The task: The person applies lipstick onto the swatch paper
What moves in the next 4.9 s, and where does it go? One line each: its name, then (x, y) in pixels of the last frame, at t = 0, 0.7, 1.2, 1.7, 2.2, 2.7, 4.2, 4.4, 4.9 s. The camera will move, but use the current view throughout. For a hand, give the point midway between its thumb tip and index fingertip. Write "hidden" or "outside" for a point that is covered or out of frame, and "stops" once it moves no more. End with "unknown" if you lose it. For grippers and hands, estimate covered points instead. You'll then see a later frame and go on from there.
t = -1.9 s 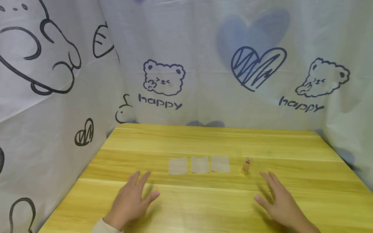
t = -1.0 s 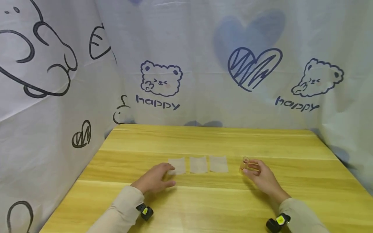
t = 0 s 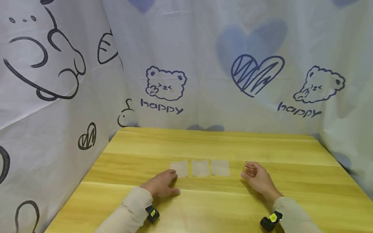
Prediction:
red lipstick in metallic tube: (246, 172) (248, 171) (245, 168) (239, 172) (229, 175) (225, 177) (215, 184) (215, 184) (222, 181)
clear lipstick cap: (248, 166) (250, 165) (243, 162) (234, 167) (224, 171) (219, 175) (206, 183) (206, 183) (203, 179)
left hand: (179, 179) (178, 179) (179, 172) (187, 172) (195, 173) (200, 175) (206, 183) (206, 183) (201, 180)
right hand: (239, 166) (241, 168) (238, 166) (231, 168) (225, 173) (220, 176) (210, 181) (210, 182) (218, 179)

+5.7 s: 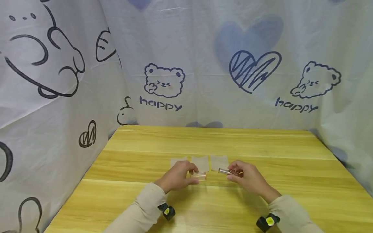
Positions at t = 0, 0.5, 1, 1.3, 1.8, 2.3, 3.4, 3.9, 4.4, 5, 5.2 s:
red lipstick in metallic tube: (228, 172) (228, 171) (228, 171) (228, 172) (228, 172) (227, 171) (222, 170) (217, 170) (214, 170) stops
clear lipstick cap: (199, 176) (198, 173) (197, 181) (196, 184) (196, 185) (196, 185) (196, 188) stops
left hand: (197, 174) (196, 177) (196, 183) (196, 184) (196, 185) (195, 184) (204, 169) (207, 165) (208, 162) stops
right hand: (224, 170) (223, 170) (223, 170) (223, 171) (223, 171) (222, 171) (219, 169) (214, 170) (210, 171) stops

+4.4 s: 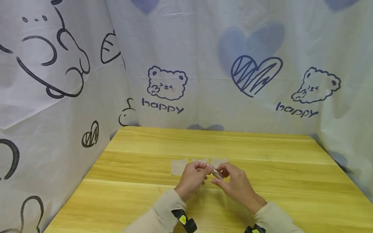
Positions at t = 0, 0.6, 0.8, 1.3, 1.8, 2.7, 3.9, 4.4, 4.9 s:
red lipstick in metallic tube: (215, 172) (214, 170) (214, 170) (215, 167) (215, 166) (214, 167) (215, 165) (216, 160) (213, 158)
left hand: (209, 164) (210, 162) (209, 162) (211, 159) (212, 158) (211, 157) (202, 157) (193, 154) (187, 156)
right hand: (212, 173) (212, 171) (212, 170) (214, 166) (216, 163) (214, 163) (216, 161) (216, 158) (214, 156)

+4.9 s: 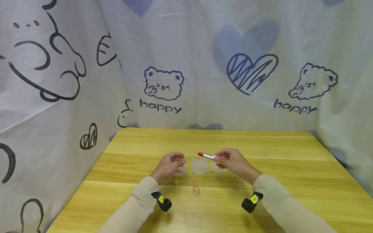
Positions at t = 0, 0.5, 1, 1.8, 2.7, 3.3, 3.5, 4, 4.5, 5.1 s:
red lipstick in metallic tube: (210, 157) (209, 157) (207, 157) (204, 158) (198, 158) (194, 158) (193, 158) (189, 156) (188, 153) (188, 159)
left hand: (185, 155) (179, 156) (176, 155) (176, 165) stops
right hand: (212, 155) (209, 155) (206, 155) (203, 156) (198, 156) (194, 156) (192, 156) (188, 153) (187, 151) (187, 156)

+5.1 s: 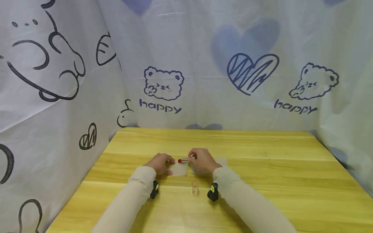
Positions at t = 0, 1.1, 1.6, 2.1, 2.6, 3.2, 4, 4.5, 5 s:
red lipstick in metallic tube: (188, 159) (188, 161) (188, 162) (188, 167) (188, 169) (191, 164) (201, 159) (207, 157) (207, 156)
right hand: (187, 156) (187, 158) (187, 160) (187, 165) (187, 165) (190, 161) (200, 156) (206, 154) (206, 153)

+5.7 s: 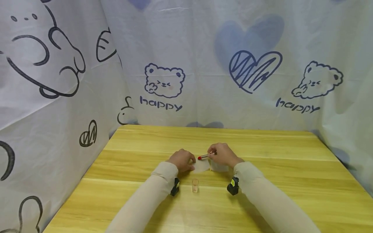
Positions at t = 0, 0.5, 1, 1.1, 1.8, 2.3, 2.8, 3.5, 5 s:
red lipstick in metallic tube: (207, 156) (207, 155) (206, 156) (207, 156) (207, 158) (207, 162) (207, 166) (209, 162) (224, 155)
left hand: (194, 163) (193, 164) (193, 164) (193, 164) (193, 164) (193, 164) (193, 164) (193, 163) (208, 162)
right hand: (205, 153) (205, 152) (204, 153) (204, 153) (206, 155) (206, 158) (207, 161) (209, 159) (222, 152)

